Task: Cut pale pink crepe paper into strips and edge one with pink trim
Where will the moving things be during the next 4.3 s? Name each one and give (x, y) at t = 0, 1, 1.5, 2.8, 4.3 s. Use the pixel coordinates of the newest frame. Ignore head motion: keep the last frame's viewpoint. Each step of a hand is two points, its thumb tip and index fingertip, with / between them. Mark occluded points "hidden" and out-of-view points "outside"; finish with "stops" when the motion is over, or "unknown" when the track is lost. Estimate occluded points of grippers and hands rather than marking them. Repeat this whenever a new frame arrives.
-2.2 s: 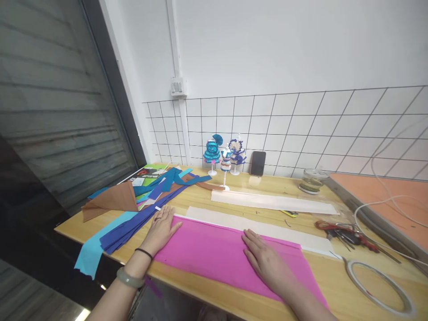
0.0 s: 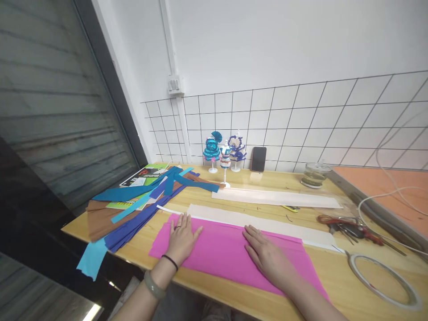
bright pink crepe paper sheet: (224, 251) (230, 252) (227, 249) (228, 250) (236, 266)
left hand: (202, 228)/(190, 215) (234, 244)/(228, 224) (233, 244)/(227, 223) (233, 243)/(228, 223) (171, 238)/(164, 237)
right hand: (246, 247)/(242, 233) (247, 245)/(243, 229) (260, 253)/(261, 230) (291, 235)/(284, 225) (308, 261)/(304, 255)

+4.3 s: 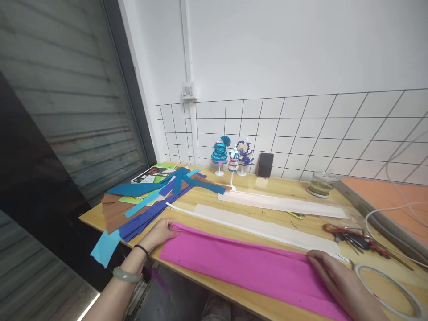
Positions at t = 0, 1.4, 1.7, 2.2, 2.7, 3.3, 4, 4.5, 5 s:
bright pink crepe paper sheet: (241, 264) (219, 237) (215, 237) (214, 227) (214, 229) (216, 238) (217, 235) stops
yellow and dark green thread snips: (296, 215) (296, 215) (296, 215) (296, 215) (296, 215) (302, 218) (309, 302) (307, 295) (298, 291)
left hand: (179, 233)/(173, 232) (216, 209)/(216, 202) (236, 242)/(236, 228) (233, 239)/(235, 226) (233, 239)/(235, 226) (234, 240)/(235, 226) (236, 237)/(236, 229) (259, 249)/(257, 249) (258, 251)/(255, 250)
right hand: (311, 264)/(307, 259) (257, 249)/(254, 247) (260, 250)/(256, 248) (324, 250)/(317, 246) (300, 225)/(296, 224) (305, 221)/(300, 220) (316, 301)/(301, 301) (313, 296)/outside (302, 283)/(297, 309)

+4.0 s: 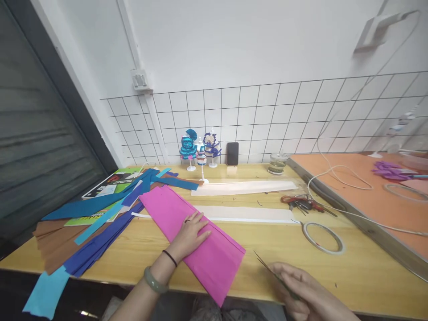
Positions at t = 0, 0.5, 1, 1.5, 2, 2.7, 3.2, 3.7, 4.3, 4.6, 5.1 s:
yellow and dark green thread snips: (274, 273) (272, 266) (266, 265) (260, 265) (251, 256) (249, 253) (250, 253) (250, 254) (244, 250) stops
left hand: (210, 231)/(210, 222) (233, 237)/(230, 236) (232, 238)/(229, 238) (231, 234)/(229, 236) stops
right hand: (279, 272)/(268, 275) (276, 266)/(278, 289) (268, 258)/(267, 281) (262, 258)/(268, 285) (252, 252)/(259, 275) (250, 250)/(261, 271) (249, 249)/(261, 271) (250, 250)/(262, 271) (244, 246)/(254, 267) stops

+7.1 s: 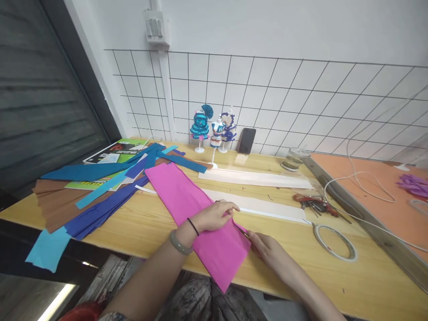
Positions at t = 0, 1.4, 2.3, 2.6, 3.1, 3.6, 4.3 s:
bright pink crepe paper sheet: (197, 217) (197, 217) (197, 216) (198, 217) (199, 217) (217, 228) (219, 241)
yellow and dark green thread snips: (245, 233) (244, 231) (245, 231) (257, 243) (228, 276) (276, 282) (296, 271)
left hand: (231, 215)/(240, 212) (231, 215)/(240, 212) (231, 215)/(240, 212) (231, 215)/(240, 212) (231, 216)/(239, 213) (232, 217)/(238, 210) (206, 252)/(208, 228)
right hand: (248, 230)/(257, 249) (245, 229)/(255, 246) (246, 230)/(256, 249) (260, 242)/(268, 263) (238, 282)/(227, 269) (281, 288)/(269, 281) (291, 272)/(287, 275)

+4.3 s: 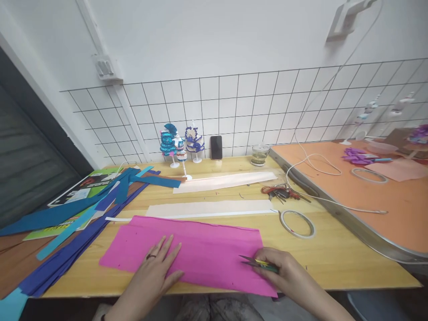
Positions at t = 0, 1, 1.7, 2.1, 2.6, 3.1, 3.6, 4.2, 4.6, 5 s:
bright pink crepe paper sheet: (190, 254) (179, 251) (181, 253) stops
yellow and dark green thread snips: (259, 264) (242, 248) (248, 221) (252, 239) (246, 234) (239, 229) (238, 229) (235, 229) stops
left hand: (180, 269)/(182, 244) (217, 229)/(215, 228) (221, 225)/(221, 228) (220, 224)/(219, 229) (222, 225)/(221, 230) (222, 225)/(223, 230) (220, 224)/(223, 230) (221, 224)/(224, 229) (221, 225)/(224, 229) (217, 224)/(224, 225)
right hand: (254, 266)/(254, 271) (241, 247)/(238, 252) (243, 226)/(249, 230) (252, 241)/(257, 246) (245, 232)/(255, 241) (237, 230)/(243, 235) (234, 230)/(239, 233) (233, 229)/(240, 234) stops

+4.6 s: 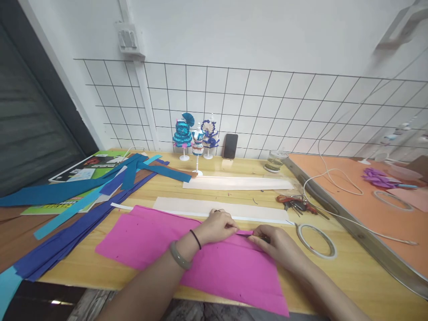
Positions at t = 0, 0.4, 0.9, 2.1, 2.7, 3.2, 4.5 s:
yellow and dark green thread snips: (251, 237) (252, 237) (251, 237) (241, 236) (241, 234) (241, 234) (238, 234)
left hand: (236, 229)/(238, 235) (232, 228)/(239, 230) (229, 227)/(237, 222) (226, 227)/(238, 223) (226, 227)/(238, 223) (226, 227)/(238, 223) (220, 226)/(230, 221)
right hand: (251, 237)/(258, 245) (252, 237)/(257, 246) (252, 237)/(257, 245) (242, 237)/(246, 240) (241, 235)/(245, 241) stops

